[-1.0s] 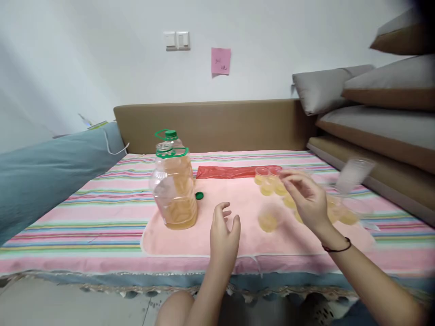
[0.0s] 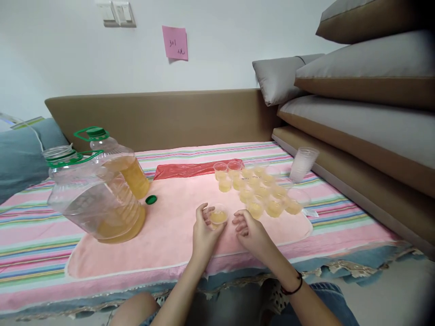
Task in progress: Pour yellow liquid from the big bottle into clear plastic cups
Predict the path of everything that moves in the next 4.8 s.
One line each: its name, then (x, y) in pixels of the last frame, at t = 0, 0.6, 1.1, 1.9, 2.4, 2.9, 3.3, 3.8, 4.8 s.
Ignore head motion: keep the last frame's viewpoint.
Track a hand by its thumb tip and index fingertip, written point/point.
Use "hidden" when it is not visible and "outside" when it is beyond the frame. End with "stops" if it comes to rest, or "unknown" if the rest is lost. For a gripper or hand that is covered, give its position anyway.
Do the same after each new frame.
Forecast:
clear plastic cup: (217, 218) (229, 195) (229, 191) (230, 194) stops
left hand: (224, 221)/(209, 205) (233, 199)/(221, 186) (235, 196)/(223, 184) (234, 222)/(235, 214) (230, 230)/(231, 240) (232, 236)/(234, 244) stops
right hand: (242, 237)/(234, 218) (240, 245)/(230, 236) (243, 238)/(238, 232) (252, 217)/(258, 204) (231, 231)/(234, 218) (237, 235)/(239, 215) (239, 235)/(239, 217) (238, 235)/(241, 216) (239, 236)/(244, 211)

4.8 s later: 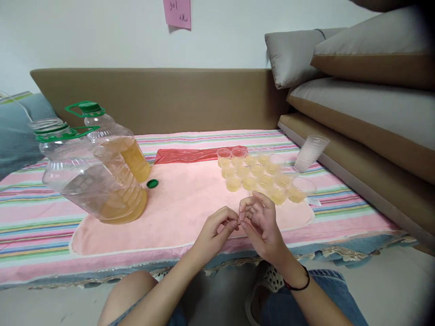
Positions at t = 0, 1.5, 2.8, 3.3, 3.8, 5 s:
clear plastic cup: hidden hidden (308, 148) (310, 148) (320, 120) (223, 207)
left hand: (239, 221)/(241, 226) (232, 225)/(229, 230) unknown
right hand: (244, 221)/(252, 195) (237, 224)/(237, 193) (308, 141)/(327, 125) (311, 141)/(331, 122) (316, 118)/(340, 82) (205, 205)/(206, 174)

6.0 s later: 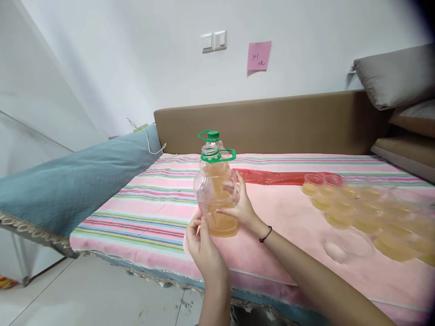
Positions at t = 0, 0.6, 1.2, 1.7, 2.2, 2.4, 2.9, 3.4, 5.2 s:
large uncapped plastic bottle of yellow liquid: (217, 195) (318, 217) outside outside outside outside outside outside outside
left hand: (203, 218)/(204, 220) (222, 227)/(229, 228) unknown
right hand: (215, 212)/(237, 171) (360, 259)/(362, 169) unknown

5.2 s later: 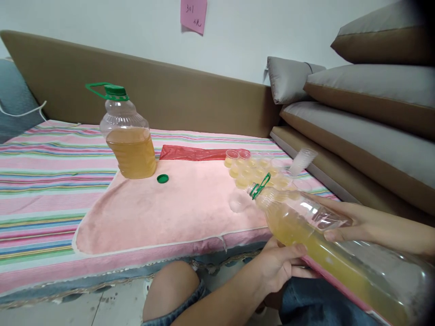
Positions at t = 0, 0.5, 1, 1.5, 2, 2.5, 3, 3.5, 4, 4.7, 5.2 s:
large uncapped plastic bottle of yellow liquid: (333, 246) (331, 245) (330, 245) (329, 244) (329, 244) (328, 244) (328, 244) (327, 244) (327, 243) stops
left hand: (308, 249)/(304, 233) (307, 247)/(303, 229) (306, 247)/(302, 229) (306, 247)/(304, 231) (306, 246)/(305, 231) (306, 247)/(303, 232) (305, 247)/(303, 232) (305, 246)/(305, 233) (304, 246)/(306, 233) (304, 247)/(303, 229) (301, 243)/(301, 231)

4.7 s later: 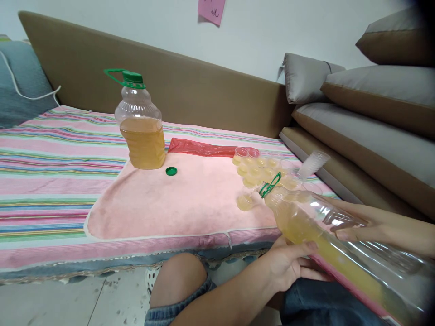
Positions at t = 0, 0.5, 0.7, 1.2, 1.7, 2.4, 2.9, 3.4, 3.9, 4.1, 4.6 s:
large uncapped plastic bottle of yellow liquid: (344, 245) (342, 244) (341, 243) (353, 260) (316, 207) (157, 162) (138, 165) (135, 156) stops
left hand: (319, 248)/(314, 231) (316, 244)/(313, 232) (315, 242)/(312, 232) (325, 270)/(310, 222) (208, 192)/(222, 196) (99, 217)/(119, 201) (155, 212)/(185, 211) (197, 209)/(194, 194) (234, 199)/(230, 193) (234, 198)/(230, 192) (253, 202)/(248, 193)

